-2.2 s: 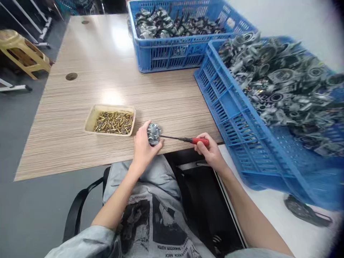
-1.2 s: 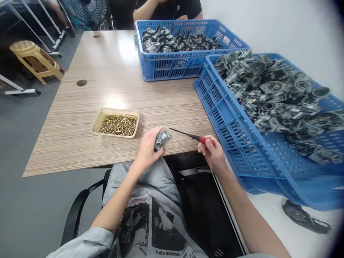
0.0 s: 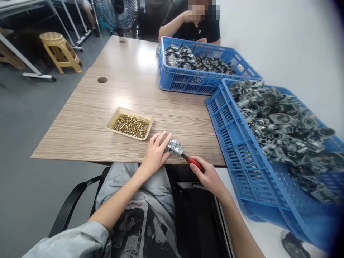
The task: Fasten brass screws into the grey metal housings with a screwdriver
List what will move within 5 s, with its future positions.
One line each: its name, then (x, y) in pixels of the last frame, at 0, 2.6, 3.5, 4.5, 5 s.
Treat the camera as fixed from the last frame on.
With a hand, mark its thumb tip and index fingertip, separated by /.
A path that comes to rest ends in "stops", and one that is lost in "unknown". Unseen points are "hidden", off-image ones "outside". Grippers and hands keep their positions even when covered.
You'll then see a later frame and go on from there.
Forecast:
red-handled screwdriver: (190, 161) hidden outside outside outside
grey metal housing: (175, 148) outside outside hidden hidden
left hand: (172, 151)/(172, 134) (170, 149)/(171, 142) stops

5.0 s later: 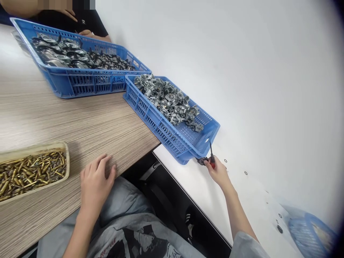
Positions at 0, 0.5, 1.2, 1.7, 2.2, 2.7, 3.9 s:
red-handled screwdriver: (212, 158) (222, 150) (182, 123) (184, 129) (182, 130) (182, 126) (113, 156)
grey metal housing: hidden hidden hidden hidden hidden (173, 116) (84, 158)
left hand: (113, 165)/(111, 157) (112, 166)/(111, 158) (111, 166)/(111, 159) (112, 167)/(112, 160) (112, 167)/(112, 160) (111, 168)/(113, 161) (133, 183)/(124, 186)
right hand: (204, 159)/(209, 163) (215, 152)/(218, 151) (181, 124)/(178, 124) (182, 128)/(183, 132) (176, 125)/(181, 131) (180, 118)/(182, 126) (110, 156)/(114, 162)

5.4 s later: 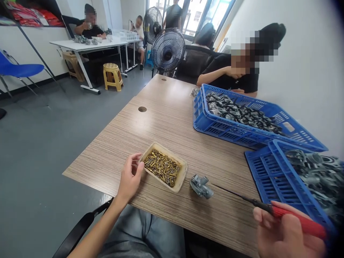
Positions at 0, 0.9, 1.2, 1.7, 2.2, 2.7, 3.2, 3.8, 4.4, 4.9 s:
red-handled screwdriver: (274, 210) (173, 165) (170, 161) (165, 164) (159, 168) (167, 171) (162, 171) (164, 172) (170, 167) (180, 165)
right hand: (278, 209)/(273, 205) (174, 169)/(171, 165) (171, 166)/(168, 159) (166, 168)/(163, 162) (162, 172)/(157, 164) (168, 175)/(164, 168) (164, 174)/(159, 166) (166, 176)/(163, 169) (172, 171)/(169, 164) (180, 169)/(179, 163)

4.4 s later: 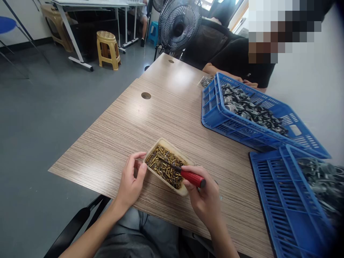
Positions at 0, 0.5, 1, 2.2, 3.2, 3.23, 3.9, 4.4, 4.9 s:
red-handled screwdriver: (183, 172) (194, 170) (193, 179) (191, 178) (198, 181) (198, 181) (204, 182) (249, 216) outside
small brass screw: hidden hidden hidden hidden hidden hidden hidden (187, 182) (215, 200)
left hand: (144, 162)/(145, 154) (145, 163)/(145, 154) (145, 163)/(145, 154) (145, 163)/(145, 154) (145, 163)/(145, 154) (145, 162)/(145, 154) (145, 163)/(145, 153) (188, 198)/(188, 180) (214, 206)/(215, 206)
right hand: (185, 177)/(183, 169) (194, 175)/(193, 168) (194, 181)/(193, 174) (192, 183)/(191, 175) (200, 184)/(198, 176) (201, 183)/(198, 176) (206, 187)/(206, 178) (255, 223)/(250, 207) outside

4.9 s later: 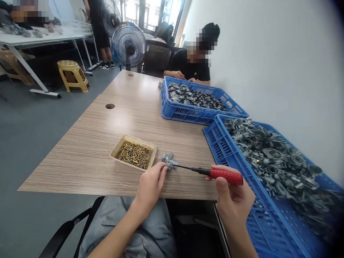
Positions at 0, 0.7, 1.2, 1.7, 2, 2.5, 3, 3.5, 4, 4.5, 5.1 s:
red-handled screwdriver: (211, 173) (217, 169) (216, 169) (216, 169) (216, 169) (214, 168) (213, 171) (213, 188) stops
grey metal housing: (169, 161) (169, 161) (169, 161) (169, 161) (171, 159) (177, 164) (174, 164) (174, 166) stops
left hand: (165, 168)/(168, 169) (167, 165)/(166, 172) (167, 163)/(165, 169) (169, 161)/(166, 165) (170, 161)/(170, 162) (178, 169)/(177, 167) (177, 169)/(176, 167) (177, 172)/(178, 169) (177, 173)/(174, 158) (177, 173)/(175, 161) (177, 173)/(175, 161)
right hand: (216, 174)/(212, 167) (226, 168)/(218, 169) (225, 167)/(217, 169) (226, 168)/(218, 170) (225, 168)/(217, 170) (224, 167)/(217, 169) (218, 171)/(216, 172) (219, 190)/(216, 187) (219, 193)/(216, 189) (220, 191)/(216, 189) (221, 190)/(216, 188)

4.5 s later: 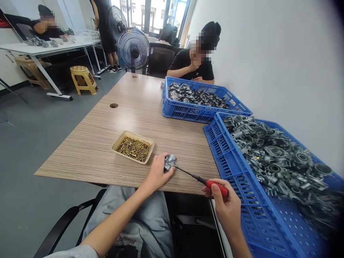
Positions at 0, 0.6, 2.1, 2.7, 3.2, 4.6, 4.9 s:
red-handled screwdriver: (207, 183) (206, 182) (206, 181) (203, 183) (198, 181) (202, 182) (201, 182)
left hand: (173, 167)/(172, 155) (173, 167)/(171, 156) (174, 174)/(175, 159) (173, 173)/(171, 155) stops
right hand: (212, 184)/(209, 182) (212, 183)/(209, 182) (212, 180)/(207, 180) (205, 185)/(205, 182) (202, 182)/(202, 182) (206, 184)/(205, 182) (206, 183)/(204, 186)

